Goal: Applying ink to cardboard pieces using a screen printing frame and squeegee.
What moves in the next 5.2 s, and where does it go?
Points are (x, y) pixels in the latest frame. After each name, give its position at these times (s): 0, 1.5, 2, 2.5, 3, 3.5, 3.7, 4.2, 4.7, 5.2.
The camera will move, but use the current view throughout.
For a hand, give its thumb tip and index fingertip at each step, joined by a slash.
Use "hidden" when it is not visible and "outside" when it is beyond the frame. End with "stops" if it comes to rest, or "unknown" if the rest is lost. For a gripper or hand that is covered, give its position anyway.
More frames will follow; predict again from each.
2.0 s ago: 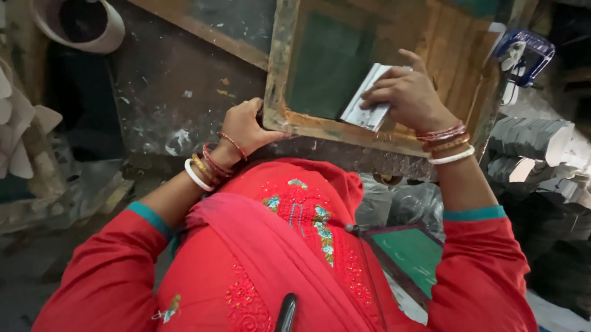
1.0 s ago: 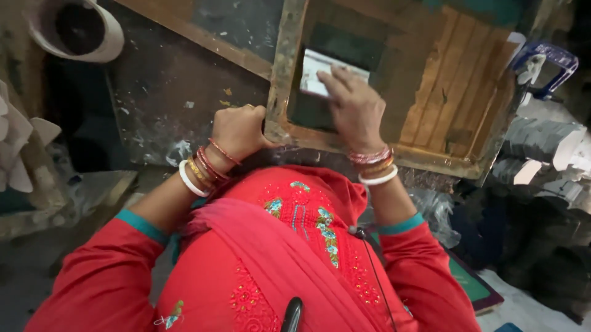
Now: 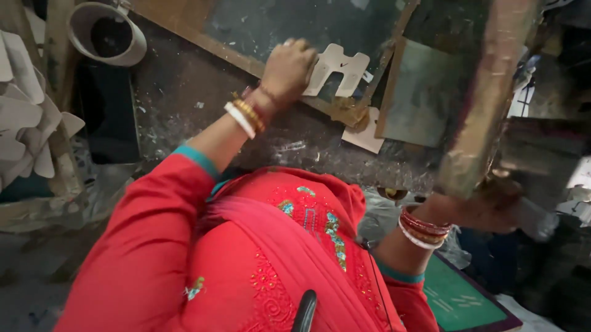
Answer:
wooden screen printing frame: (489, 83) hidden hidden (499, 29) (500, 54) (507, 71) (504, 78) (490, 120) (487, 127) (422, 78)
small silver squeegee: (534, 219) hidden hidden hidden (541, 231) (546, 245) (548, 250) (552, 261) (548, 269) (378, 140)
stack of cardboard cutouts: hidden hidden hidden (205, 32) (196, 11) (159, 10) (158, 13) (169, 15) stops
H-shaped cardboard piece: hidden hidden hidden hidden hidden hidden hidden (323, 61) (328, 73) (336, 72)
right hand: (489, 171)/(508, 178) (433, 102)/(463, 87) unknown

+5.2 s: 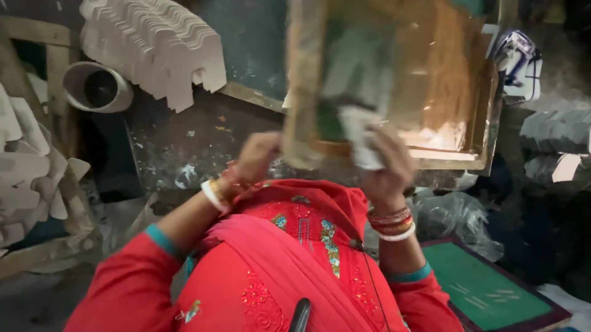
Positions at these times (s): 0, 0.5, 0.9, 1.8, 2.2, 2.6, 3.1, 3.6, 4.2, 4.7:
wooden screen printing frame: (392, 69) (453, 86) (487, 94) (385, 70) (390, 72) (401, 72) (471, 68) (481, 69) (472, 94) (469, 97)
small silver squeegee: (362, 135) (520, 218) (568, 233) (322, 61) (313, 135) (381, 147) (542, 202) (545, 215) (549, 229) (543, 211)
left hand: (286, 149)/(294, 153) (337, 106)/(343, 64) (336, 191)/(346, 187) (278, 160)/(253, 143) (281, 162)/(258, 144) (300, 166)/(303, 143) (298, 54)/(292, 46) (214, 93)/(215, 82) (324, 91)/(335, 85) (325, 101)/(338, 95)
right hand: (374, 141)/(382, 131) (480, 170)/(501, 173) (499, 180)/(520, 182) (323, 78)/(311, 61) (317, 150)/(303, 135) (375, 145)/(387, 140) (464, 152)/(502, 168) (466, 168)/(493, 187) (483, 165)/(514, 186) (487, 161)/(507, 160)

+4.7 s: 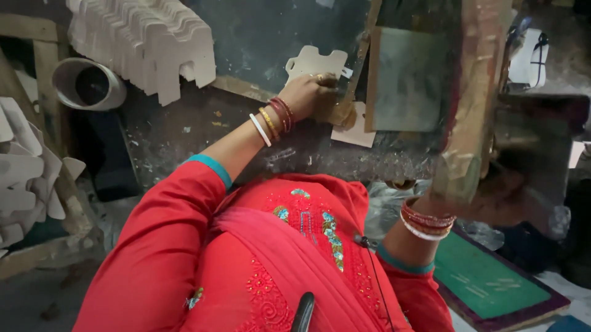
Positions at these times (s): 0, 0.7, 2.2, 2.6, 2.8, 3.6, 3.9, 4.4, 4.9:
wooden screen printing frame: (476, 92) (383, 61) (471, 68) (472, 64) (487, 51) (487, 62) (493, 73) (489, 72) (482, 71)
small silver squeegee: (549, 210) (323, 120) (537, 199) (538, 210) (554, 207) (561, 202) (569, 208) (568, 207) (562, 198)
H-shaped cardboard piece: (316, 67) hidden (315, 67) (311, 65) (286, 5) hidden hidden hidden hidden
H-shaped cardboard piece: hidden hidden hidden hidden hidden (278, 74) (319, 55) (320, 47) (316, 59)
left hand: (325, 97)/(339, 90) (283, 143)/(278, 139) (295, 99)/(298, 93) (299, 48)/(298, 43) (267, 14)/(264, 8) (293, 98)/(300, 89) (333, 90)/(343, 82) (332, 77)/(341, 71) (328, 93)/(332, 90)
right hand: (492, 159)/(514, 157) (342, 130)/(338, 116) (493, 162)/(491, 166) (471, 152)/(501, 167) (472, 152)/(507, 168) (487, 160)/(518, 171) (509, 163)/(538, 168) (522, 176)/(531, 171) (489, 152)/(529, 159)

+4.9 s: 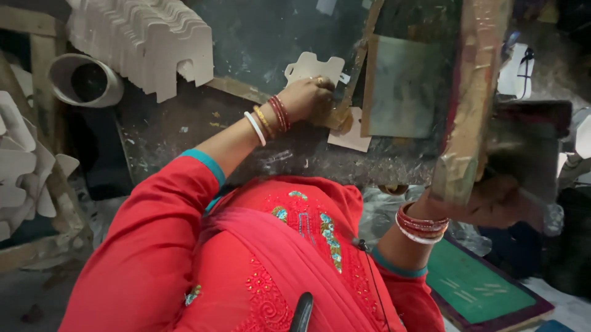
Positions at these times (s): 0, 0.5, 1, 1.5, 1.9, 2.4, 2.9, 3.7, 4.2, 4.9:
wooden screen printing frame: (473, 92) (384, 74) (375, 72) (375, 79) (373, 75) (371, 74) (382, 80) (416, 76) (467, 68) (482, 77)
small silver squeegee: (547, 217) (325, 138) (348, 75) (317, 95) (311, 94) (310, 84) (315, 101) (444, 177) (527, 223) (549, 225)
H-shaped cardboard piece: (314, 72) hidden hidden hidden hidden hidden hidden (302, 83) (314, 49) hidden
left hand: (324, 105)/(329, 102) (283, 151)/(279, 141) (275, 160)/(255, 146) (277, 159)/(253, 147) (276, 161)/(252, 151) (277, 158)/(250, 145) (275, 165)/(250, 150) (308, 159)/(315, 138) (292, 31)/(284, 23) (224, 90)/(227, 84)
right hand: (478, 170)/(516, 178) (336, 147)/(343, 133) (361, 87)/(353, 75) (332, 101)/(325, 89) (324, 106)/(316, 93) (323, 92)/(314, 81) (317, 117)/(307, 101) (431, 159)/(442, 150) (491, 175)/(496, 168) (523, 186)/(535, 182)

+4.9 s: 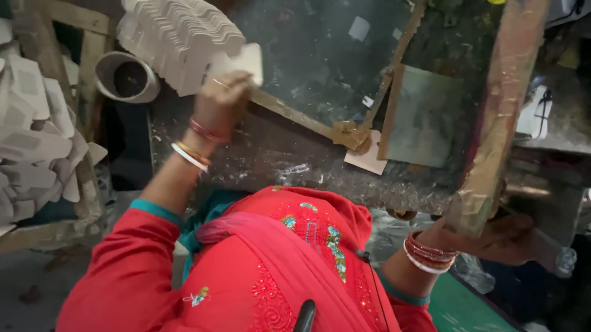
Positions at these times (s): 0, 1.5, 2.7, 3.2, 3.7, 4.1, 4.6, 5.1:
wooden screen printing frame: (503, 106) (491, 126) (407, 92) (406, 93) (483, 96) (501, 85) (501, 88) (495, 110)
small silver squeegee: (561, 258) (562, 255) (342, 92) (335, 149) (537, 221) (553, 240) (556, 246) (562, 250)
H-shaped cardboard piece: (235, 67) (342, 90) hidden hidden (339, 88) hidden hidden hidden
left hand: (250, 93)/(254, 88) (352, 118)/(358, 114) (289, 167)/(268, 148) (296, 169)/(276, 153) (330, 76)/(324, 63) (268, 48)/(256, 35) (228, 89)/(227, 74) (313, 113)/(323, 105)
right hand: (536, 217)/(549, 214) (527, 209)/(543, 201) (337, 109)/(331, 91) (334, 165)/(330, 148) (507, 193)/(507, 187) (497, 204)/(523, 212) (496, 195)/(527, 213) (523, 216)/(520, 213)

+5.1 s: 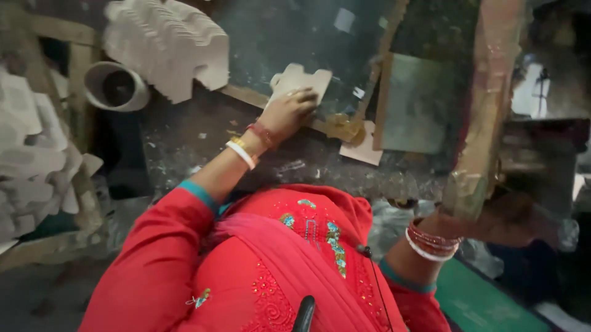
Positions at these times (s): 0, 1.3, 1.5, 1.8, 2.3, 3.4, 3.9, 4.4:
wooden screen printing frame: (488, 97) (394, 81) (395, 83) (395, 86) (393, 90) (499, 73) (486, 88) (489, 99)
small silver squeegee: (563, 232) (325, 123) (329, 67) (332, 95) (337, 141) (556, 228) (552, 224) (554, 234)
H-shaped cardboard piece: hidden hidden hidden hidden hidden hidden (299, 84) (332, 86)
left hand: (307, 110)/(315, 102) (290, 155)/(272, 144) (286, 164)/(265, 144) (285, 169)/(264, 149) (295, 169)/(278, 149) (231, 94)/(229, 70) (316, 107)/(323, 98) (338, 115)/(349, 107)
right hand: (522, 200)/(519, 198) (341, 134)/(337, 117) (338, 80)/(335, 67) (331, 113)/(325, 95) (341, 158)/(336, 144) (499, 187)/(520, 191) (507, 192)/(518, 191) (504, 192)/(531, 193)

